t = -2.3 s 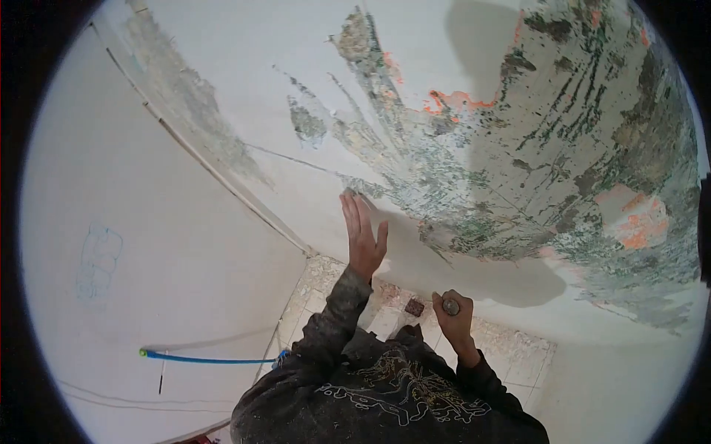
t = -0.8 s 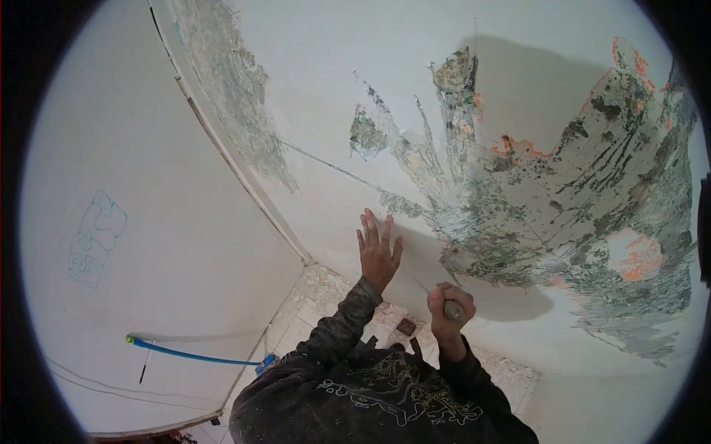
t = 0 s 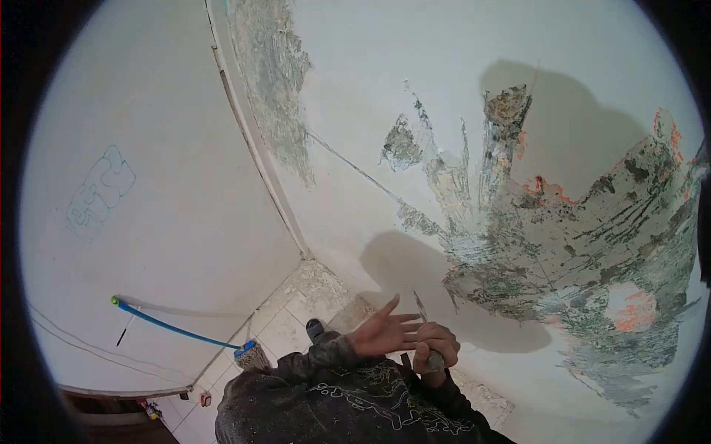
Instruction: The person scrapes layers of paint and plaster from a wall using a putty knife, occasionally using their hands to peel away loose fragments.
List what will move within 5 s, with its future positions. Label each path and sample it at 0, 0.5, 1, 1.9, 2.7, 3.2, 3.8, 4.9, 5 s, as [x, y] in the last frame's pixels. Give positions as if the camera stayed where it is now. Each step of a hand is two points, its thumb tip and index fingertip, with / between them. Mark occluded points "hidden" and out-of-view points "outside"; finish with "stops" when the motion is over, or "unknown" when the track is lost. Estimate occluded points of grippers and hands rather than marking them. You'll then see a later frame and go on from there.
metal putty knife: [429, 336] [394, 278] [443, 279] [433, 260] [423, 247] [413, 238] [400, 204] [446, 273] [447, 266]
left hand: [400, 296]/[425, 310] [400, 251]/[407, 253] [435, 247]/[447, 265] [421, 233]/[438, 247] [416, 218]/[428, 234] [404, 205]/[418, 220] [387, 160]/[406, 177] [444, 243]/[458, 264] [442, 239]/[457, 256]
right hand: [422, 343]/[427, 342] [388, 322]/[400, 309] [439, 309]/[447, 293] [434, 291]/[436, 275] [422, 280]/[422, 264] [413, 271]/[411, 257] [403, 237]/[403, 219] [441, 300]/[441, 287] [438, 303]/[439, 293]

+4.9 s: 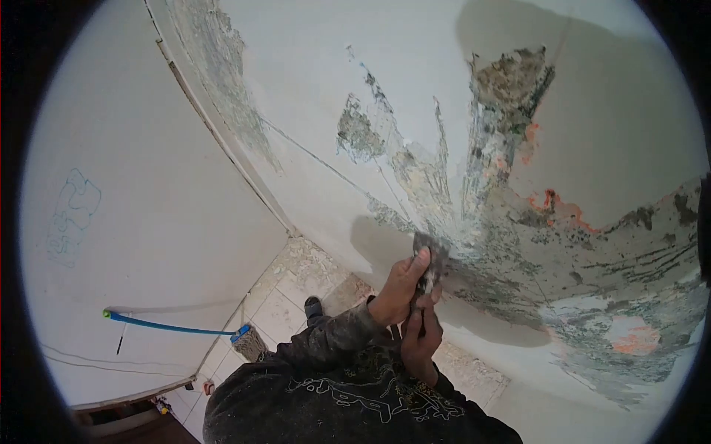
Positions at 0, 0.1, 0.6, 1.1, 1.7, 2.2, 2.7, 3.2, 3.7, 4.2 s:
metal putty knife: [425, 280] [426, 271] [420, 265] [410, 249] [387, 217] [412, 287] [427, 288] [428, 290] [451, 332] [476, 273]
left hand: [422, 249]/[439, 271] [419, 244]/[438, 263] [416, 230]/[437, 255] [400, 206]/[423, 239] [373, 164]/[405, 203] [410, 262]/[425, 274] [427, 260]/[435, 279] [431, 268]/[443, 276] [424, 306]/[426, 302] [339, 212]/[351, 191]
right hand: [420, 309]/[421, 293] [417, 312]/[419, 299] [413, 301]/[413, 289] [399, 291]/[402, 273] [380, 264]/[388, 243] [408, 319]/[410, 301] [425, 318]/[417, 312] [427, 323]/[426, 310] [490, 348]/[473, 336] [502, 243]/[503, 257]

